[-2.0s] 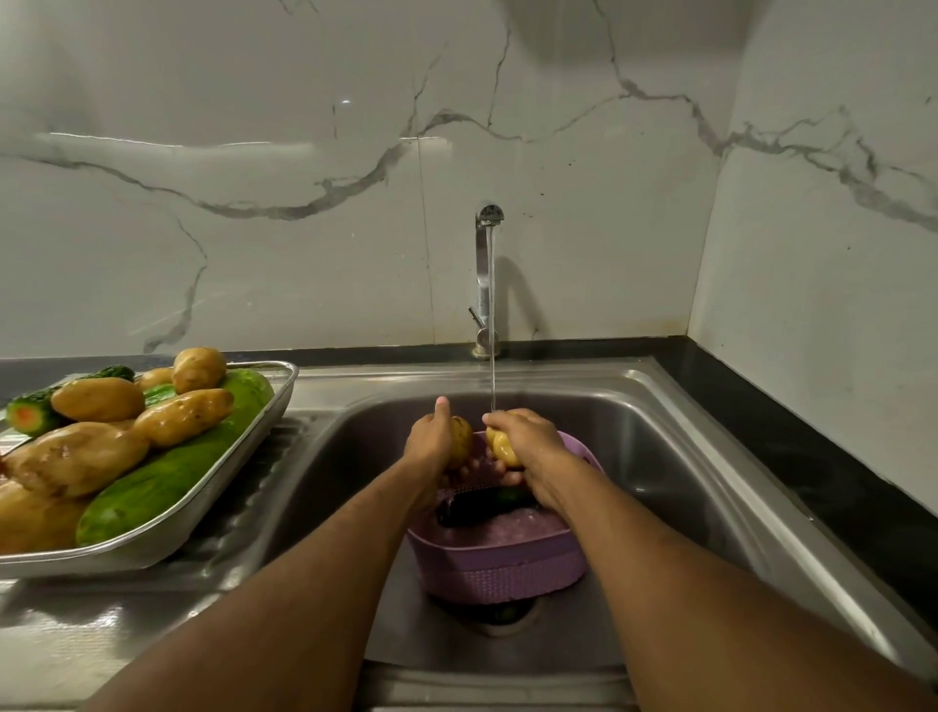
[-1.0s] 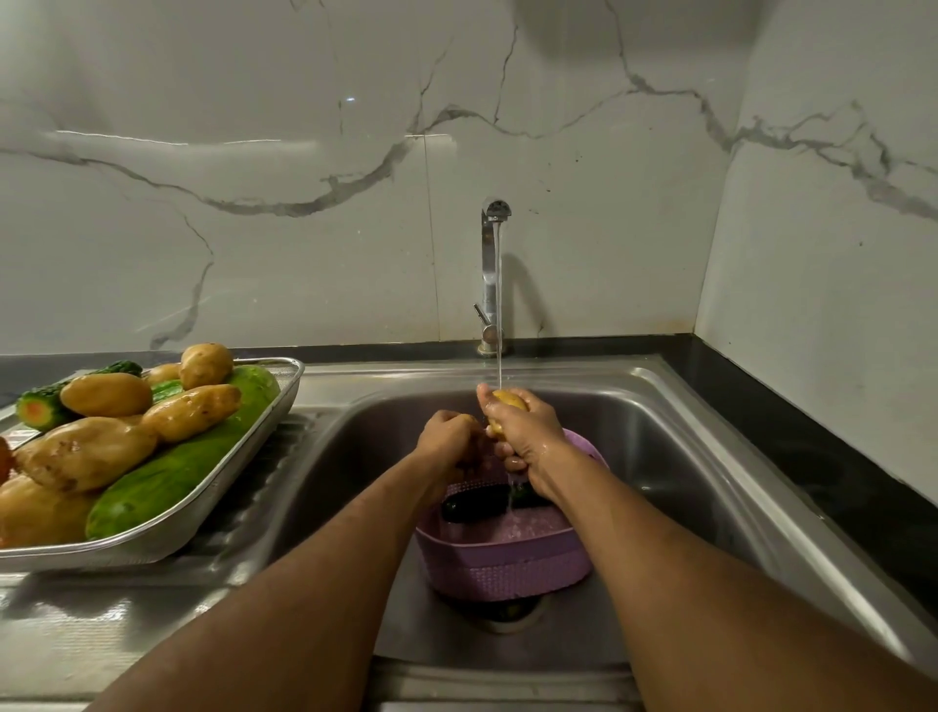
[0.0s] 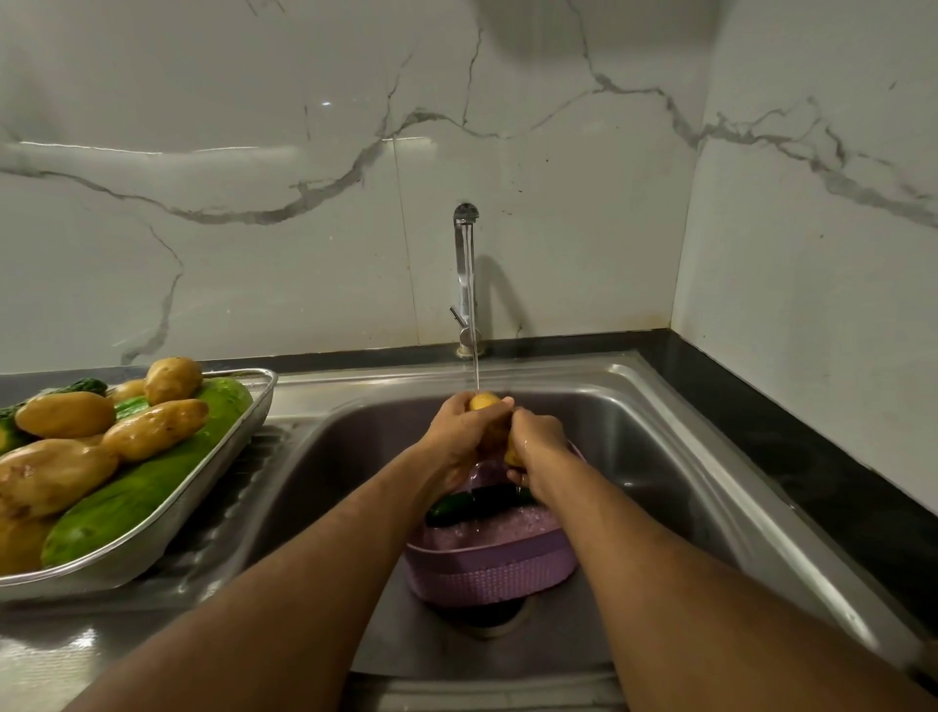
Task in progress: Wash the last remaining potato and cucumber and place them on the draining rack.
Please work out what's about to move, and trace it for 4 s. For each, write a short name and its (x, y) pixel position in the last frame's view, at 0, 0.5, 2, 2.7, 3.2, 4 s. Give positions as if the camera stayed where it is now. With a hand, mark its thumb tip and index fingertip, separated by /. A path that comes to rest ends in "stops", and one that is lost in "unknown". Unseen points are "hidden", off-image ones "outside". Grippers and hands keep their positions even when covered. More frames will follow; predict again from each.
oval yellow potato: (484, 408) (479, 410) (441, 407) (446, 408) (473, 391) hidden
knobbly yellow potato: (514, 454) (508, 445) (474, 430) (488, 423) (501, 411) (470, 405)
left hand: (512, 404)/(500, 403) (461, 376)/(481, 389) (431, 372)/(432, 385) (466, 396)/(454, 392) (465, 380)/(467, 357) (470, 422)/(488, 429)
right hand: (516, 413)/(508, 430) (501, 417)/(490, 426) (472, 400)/(464, 402) (471, 429)/(484, 402) (482, 415)/(487, 393) (486, 359)/(472, 396)

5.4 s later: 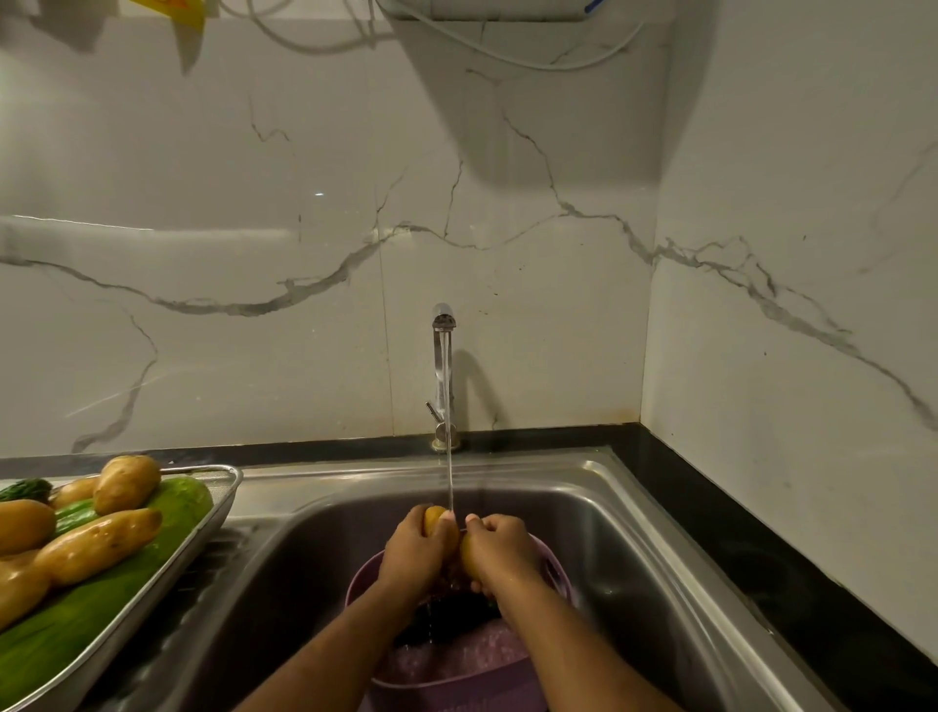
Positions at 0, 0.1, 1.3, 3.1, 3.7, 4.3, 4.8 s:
oval yellow potato: (435, 523) (433, 518) (444, 517) (450, 561) (457, 546) (427, 543) (403, 540)
knobbly yellow potato: (467, 552) (463, 554) hidden (477, 661) (477, 642) (452, 540) (451, 539)
left hand: (446, 514)/(443, 512) (446, 517)/(435, 506) (462, 509)/(457, 511) (455, 492)/(460, 531) (461, 506)/(467, 526) (399, 501)/(409, 537) (432, 526)/(422, 554)
right hand: (473, 511)/(466, 531) (462, 514)/(456, 534) (476, 517)/(469, 536) (455, 628)/(461, 601) (452, 610)/(457, 610) (446, 506)/(437, 522) (437, 543)/(452, 498)

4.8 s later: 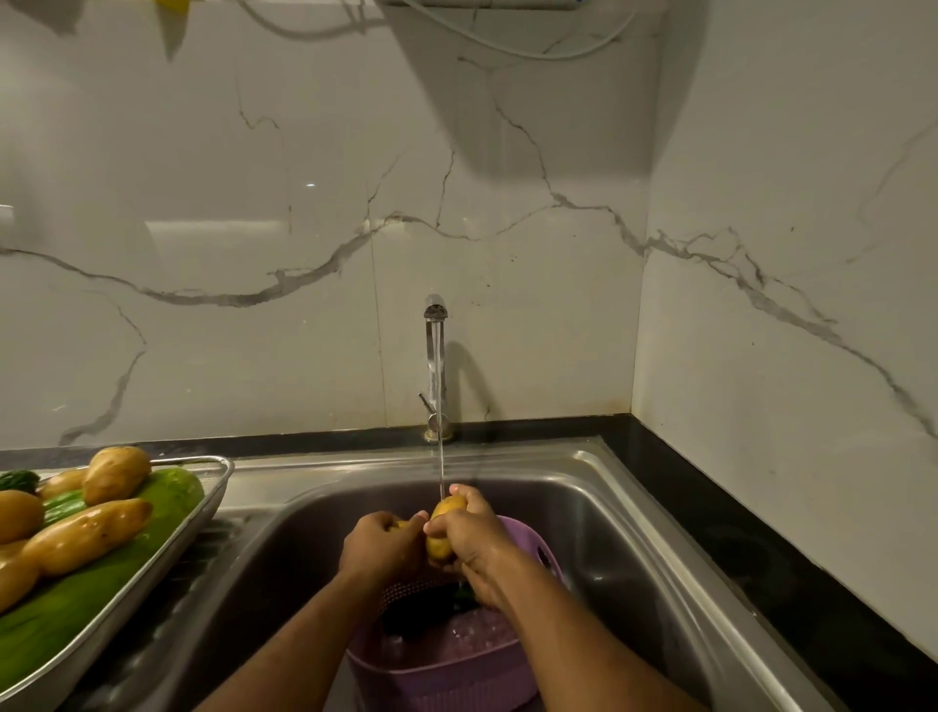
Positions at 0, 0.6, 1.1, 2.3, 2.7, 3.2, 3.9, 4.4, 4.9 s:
oval yellow potato: (397, 529) (447, 523) (453, 530) (418, 513) hidden hidden (442, 538) (442, 570) (428, 580)
knobbly yellow potato: (444, 527) (481, 588) (477, 595) (464, 563) (454, 531) (457, 524) (461, 504) (467, 549) (471, 521)
left hand: (425, 515)/(415, 542) (444, 514)/(451, 511) (448, 486)/(461, 502) (415, 495)/(404, 484) (443, 534)/(432, 531) (426, 512)/(426, 529) (439, 509)/(454, 519) (453, 568)/(443, 576) (444, 534)/(438, 549)
right hand: (430, 531)/(445, 487) (476, 537)/(479, 589) (460, 561)/(471, 588) (453, 520)/(443, 547) (446, 490)/(436, 507) (462, 484)/(445, 503) (481, 461)/(475, 486) (476, 502)/(489, 521) (473, 485)/(477, 515)

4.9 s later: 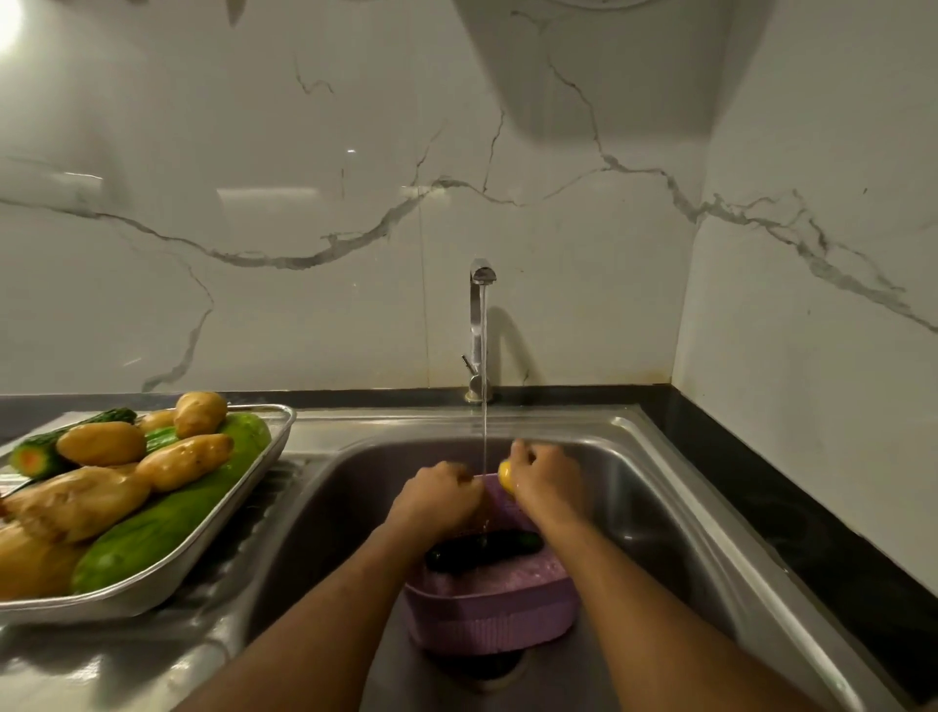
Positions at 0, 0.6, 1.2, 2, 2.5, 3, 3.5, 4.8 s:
oval yellow potato: (468, 525) (451, 534) hidden hidden hidden hidden (133, 409) (128, 403)
knobbly yellow potato: (509, 476) (507, 486) (493, 519) (257, 403) (249, 426) stops
left hand: (484, 485)/(477, 499) (485, 499)/(469, 507) (487, 537)/(486, 489) (242, 397)/(269, 362) (261, 398)/(233, 386) (199, 334)/(167, 367) (157, 408)/(152, 351) (490, 574)/(473, 533)
right hand: (512, 442)/(514, 471) (520, 449)/(523, 475) (491, 463)/(487, 498) (504, 462)/(507, 490) (490, 496)/(494, 509) (491, 502)/(496, 518) (488, 506)/(495, 522) (505, 494)/(516, 503)

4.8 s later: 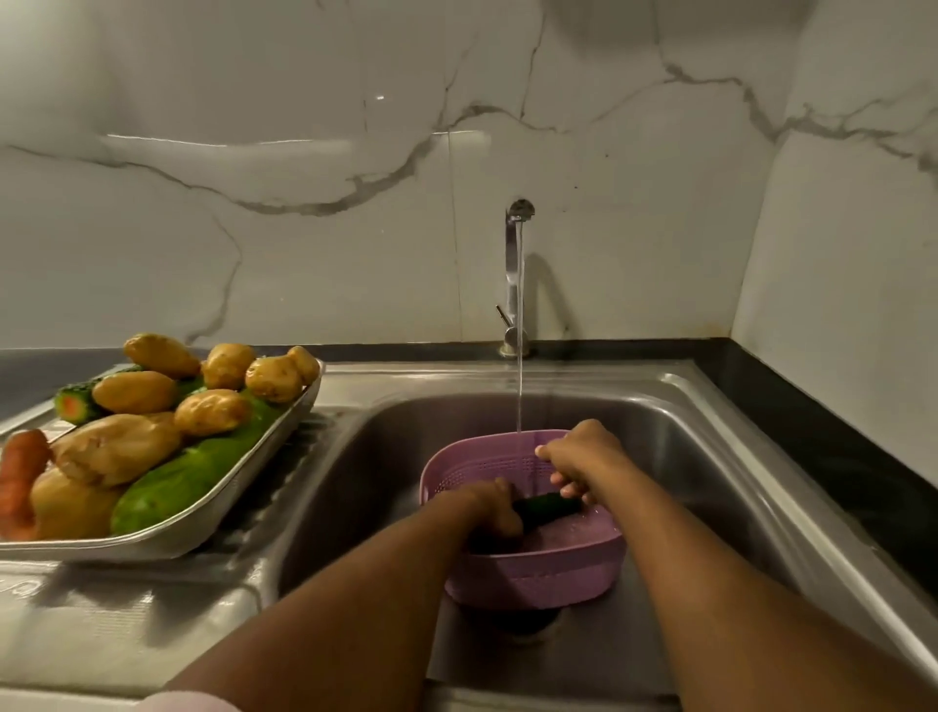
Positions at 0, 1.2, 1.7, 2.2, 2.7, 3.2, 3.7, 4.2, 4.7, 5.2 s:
slim dark green cucumber: (528, 514) (495, 418) (510, 416) (523, 416) (529, 430) (530, 391) (524, 426) (524, 442) (514, 436) (522, 445)
left hand: (525, 532)/(508, 491) (507, 391)/(513, 403) (512, 387)/(516, 387) (523, 386)/(520, 355) (512, 337)/(537, 361) (522, 371)/(522, 351) (511, 372)/(520, 371) (527, 400)/(531, 388) (503, 386)/(505, 373) (513, 398)/(521, 391)
right hand: (542, 453)/(554, 462) (513, 406)/(490, 421) (517, 389)/(496, 407) (533, 385)/(514, 400) (536, 414)/(515, 461) (526, 385)/(520, 392) (540, 413)/(506, 446) (548, 392)/(516, 423) (535, 397)/(502, 429) (541, 385)/(511, 417)

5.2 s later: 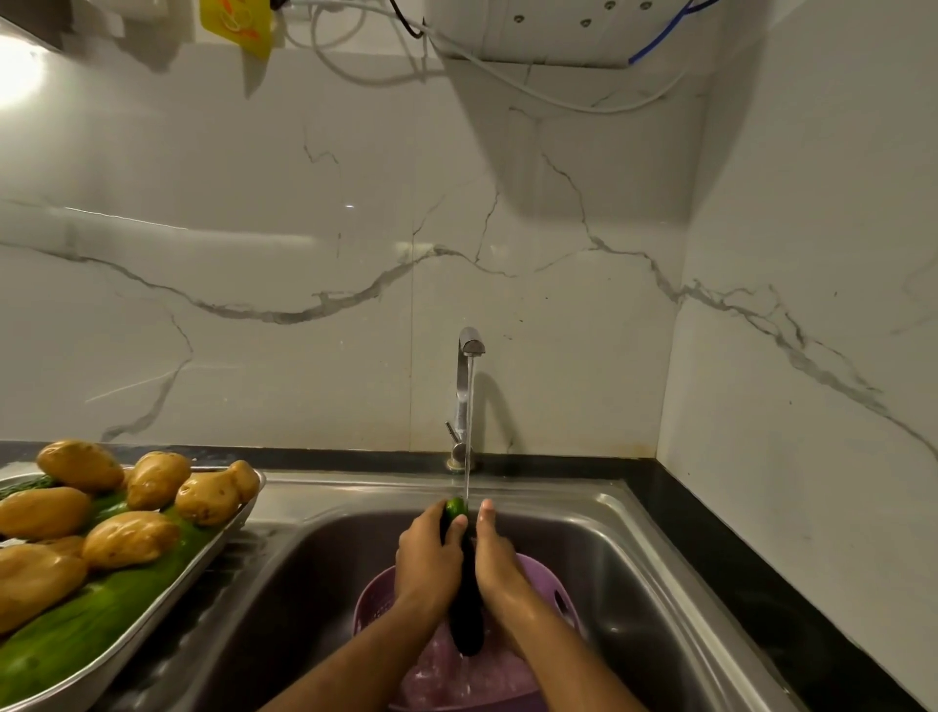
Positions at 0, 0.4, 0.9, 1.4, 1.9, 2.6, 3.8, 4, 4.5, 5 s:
slim dark green cucumber: (465, 577) (460, 582) (458, 612) (450, 607) (462, 599) (471, 556) (472, 569) (465, 565) (469, 568) (462, 548)
left hand: (457, 520)/(466, 512) (461, 521)/(462, 513) (465, 543)/(470, 550) (462, 545)/(464, 549) (465, 532)/(470, 535) (462, 493)/(473, 482) (460, 477)/(477, 499) (438, 465)/(471, 499) (468, 494)/(475, 501) (459, 471)/(474, 469)
right hand: (486, 505)/(454, 537) (480, 507)/(450, 542) (489, 496)/(454, 531) (497, 504)/(461, 548) (485, 516)/(453, 552) (479, 536)/(459, 602) (481, 550)/(457, 614) (479, 557)/(458, 605) (460, 522)/(436, 529) (461, 518)/(441, 544)

